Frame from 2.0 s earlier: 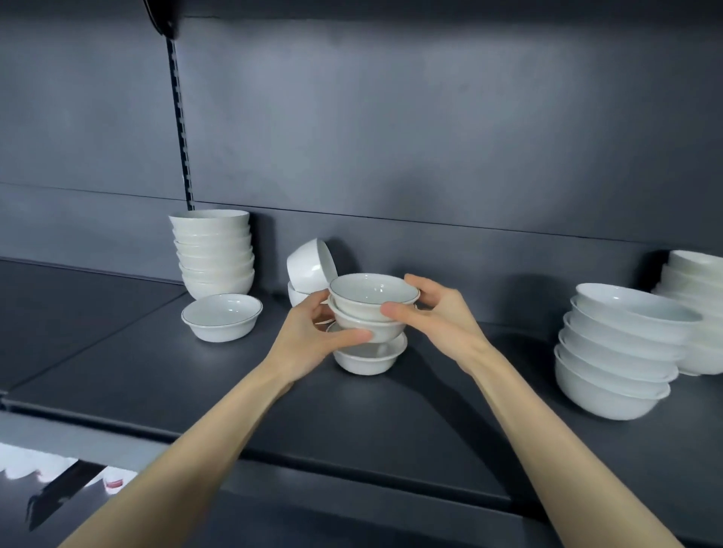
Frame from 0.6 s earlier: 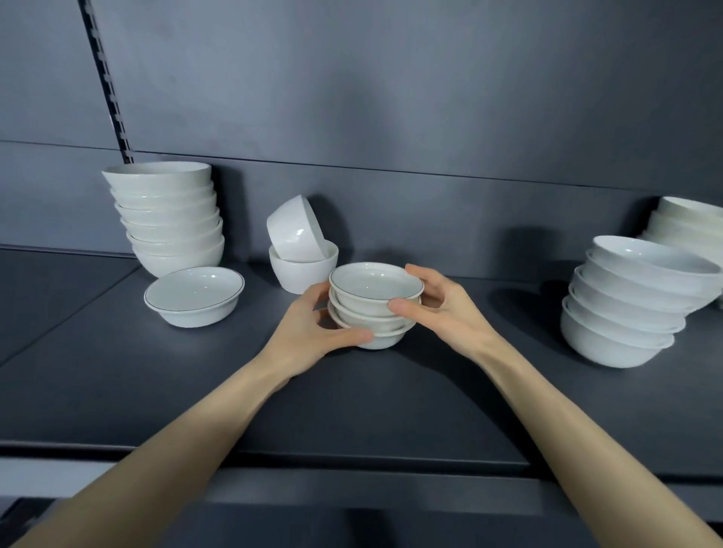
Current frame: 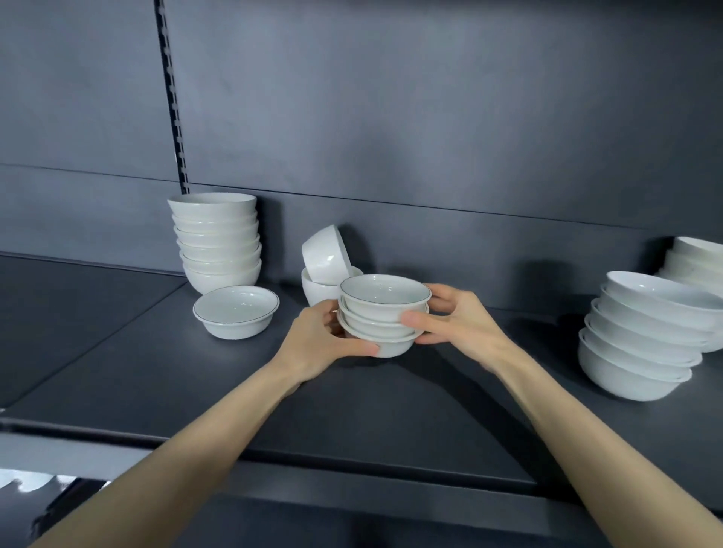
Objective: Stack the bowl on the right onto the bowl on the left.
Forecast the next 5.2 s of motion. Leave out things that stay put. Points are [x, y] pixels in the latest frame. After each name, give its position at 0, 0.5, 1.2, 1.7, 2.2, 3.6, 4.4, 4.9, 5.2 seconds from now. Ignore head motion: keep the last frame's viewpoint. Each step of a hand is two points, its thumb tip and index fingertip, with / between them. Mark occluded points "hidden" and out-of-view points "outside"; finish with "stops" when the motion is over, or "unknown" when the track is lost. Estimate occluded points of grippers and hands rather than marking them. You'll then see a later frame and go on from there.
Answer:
nested pair of shallow white bowls: [384, 304] [255, 265] [248, 278] [249, 284] [258, 287] stops
shallow white rimmed bowl: [382, 343] [245, 306] [239, 316] [245, 323] [253, 326] [249, 311] stops
stack of five small white flared bowls: [648, 336] [648, 336] [648, 336] [648, 336] [648, 336] [648, 336] [648, 336] [623, 335] [625, 335]
left hand: [377, 351]/[362, 309] [225, 311]/[215, 268] [216, 315]/[213, 275] [219, 320]/[216, 281] [220, 322]/[219, 279] [423, 325]/[434, 267] [679, 366]/[656, 274] [671, 389]/[595, 286] [699, 393]/[600, 324]
right hand: [402, 316]/[403, 289] [251, 274]/[263, 252] [235, 286]/[246, 260] [240, 291]/[245, 269] [252, 300]/[259, 276] [516, 340]/[535, 289] outside [709, 339]/[700, 275] [698, 338]/[675, 279]

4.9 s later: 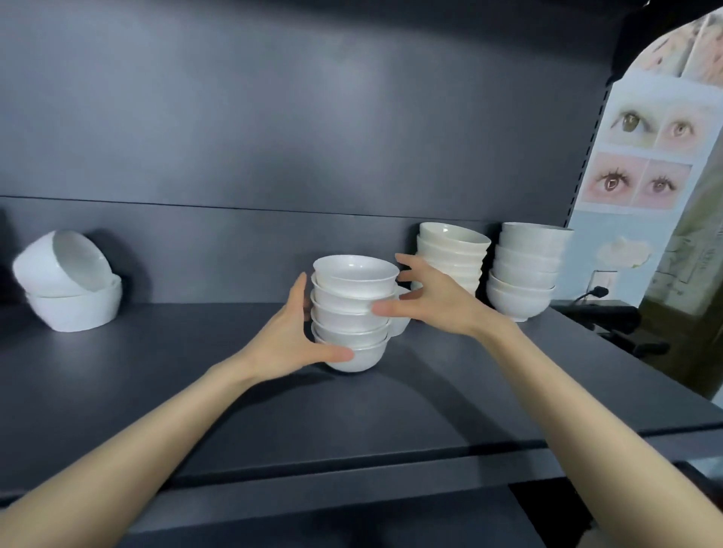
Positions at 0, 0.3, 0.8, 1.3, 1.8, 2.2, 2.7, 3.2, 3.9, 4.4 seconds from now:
stack of five small white flared bowls: [354, 313] [351, 313] [320, 297] [295, 282] [295, 275] stops
deep white cup-shaped bowl: [400, 319] [400, 319] [400, 319] [400, 319] [384, 312] [384, 313] [372, 311] [240, 318] [126, 285] [139, 262]
left hand: [351, 357]/[310, 270] [366, 356]/[325, 305] [333, 332]/[300, 297] [294, 314]/[266, 287] [350, 343]/[338, 320] [381, 333]/[364, 302] [372, 332]/[351, 303] [243, 360]/[201, 318] [95, 313]/[79, 275] [98, 291]/[31, 228]
right hand: [371, 307]/[394, 252] [369, 307]/[381, 258] [331, 287]/[346, 246] [307, 272]/[326, 234] [389, 297]/[392, 278] [398, 317]/[401, 305] [398, 311]/[401, 300] [261, 325]/[271, 302] [104, 287]/[128, 260] [118, 262]/[143, 237]

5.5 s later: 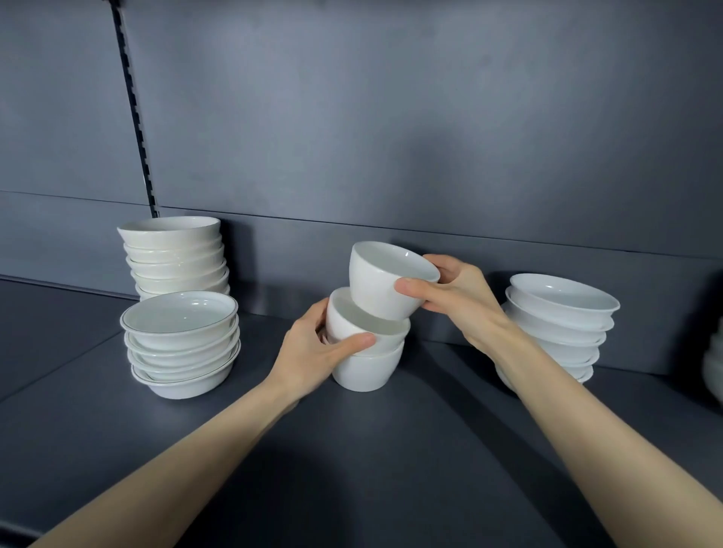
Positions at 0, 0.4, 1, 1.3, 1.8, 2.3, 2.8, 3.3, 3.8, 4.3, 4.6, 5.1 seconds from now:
deep white cup-shaped bowl: [390, 280] [378, 298] [371, 302] [372, 302] [370, 301] [369, 302] [377, 300] stops
deep white cup-shaped bowl: [364, 325] [366, 336] [369, 340] [369, 340] [368, 338] [367, 340] [370, 328] stops
left hand: [374, 341]/[353, 300] [375, 343]/[351, 304] [370, 339]/[355, 305] [373, 352]/[352, 309] [371, 350]/[351, 311] [373, 357]/[355, 310] [341, 363]/[328, 336] [439, 349]/[435, 244] outside outside outside outside
right hand: [397, 285]/[406, 262] [384, 310]/[393, 280] [377, 313]/[387, 287] [377, 311]/[386, 286] [375, 310]/[385, 287] [374, 308]/[391, 277] [390, 327]/[398, 285] [571, 331]/[580, 255] outside unknown

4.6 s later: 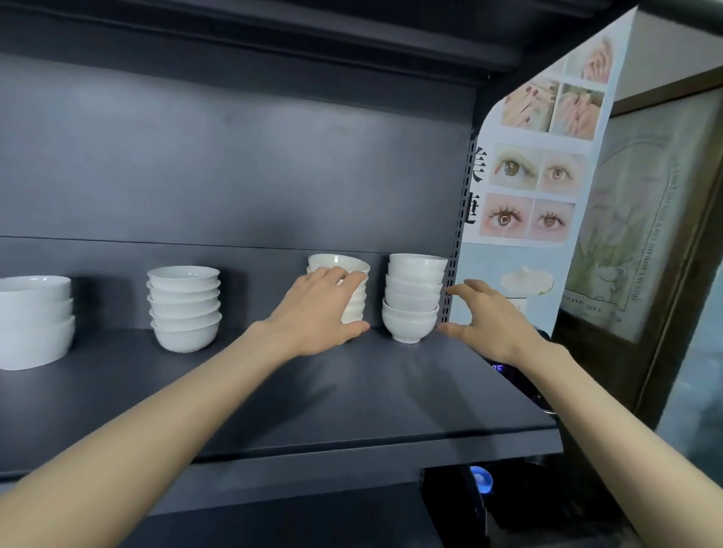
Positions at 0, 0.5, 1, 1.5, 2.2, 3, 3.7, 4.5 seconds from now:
stack of six white footed bowls: [412, 297] [412, 297] [417, 292] [416, 292] [417, 291] [425, 294] [454, 316] outside
left hand: [370, 315]/[366, 264] [416, 290]/[400, 263] [419, 275]/[392, 257] [419, 267]/[398, 255] [420, 278]/[400, 256] [429, 273]/[403, 255] [468, 286]/[418, 260] outside
right hand: [439, 322]/[447, 285] [437, 318]/[447, 287] [418, 323]/[418, 293] [416, 322]/[416, 292] [419, 321]/[416, 293] [423, 324]/[425, 295] [460, 364]/[442, 312] outside

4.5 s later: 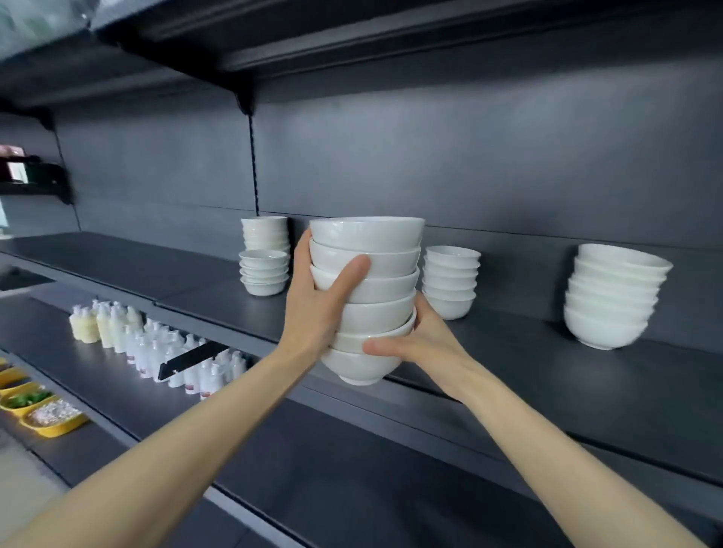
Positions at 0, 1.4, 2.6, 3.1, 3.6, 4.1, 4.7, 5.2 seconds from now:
stack of six white footed bowls: [365, 297] [18, 212] [47, 188] [32, 190] [49, 202] [57, 209] [70, 208] [74, 209]
left hand: [366, 257]/[336, 223] outside [31, 171]/[39, 163] [23, 176]/[31, 170] [39, 188]/[51, 185] [55, 197]/[64, 193] [64, 199]/[79, 193] [67, 203]/[78, 195]
right hand: [364, 354]/[377, 289] [12, 235]/[46, 212] [43, 202]/[72, 190] [32, 205]/[52, 191] [45, 215]/[73, 205] [55, 222]/[75, 212] [70, 224]/[85, 211] [70, 225]/[95, 214]

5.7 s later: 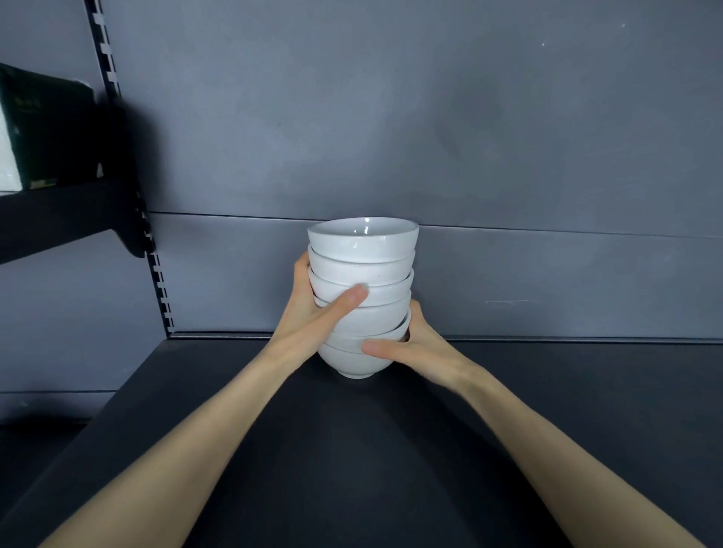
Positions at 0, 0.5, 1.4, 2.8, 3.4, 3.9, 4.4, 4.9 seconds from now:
left hand: [364, 288]/[331, 247] [349, 352]/[342, 295] [360, 355]/[344, 301] [358, 350]/[346, 308] [360, 349]/[344, 307] [347, 326]/[339, 289] stops
right hand: [359, 351]/[378, 290] [383, 315]/[397, 264] [370, 316]/[378, 267] [371, 316]/[378, 271] [372, 313]/[377, 269] [378, 314]/[380, 266] stops

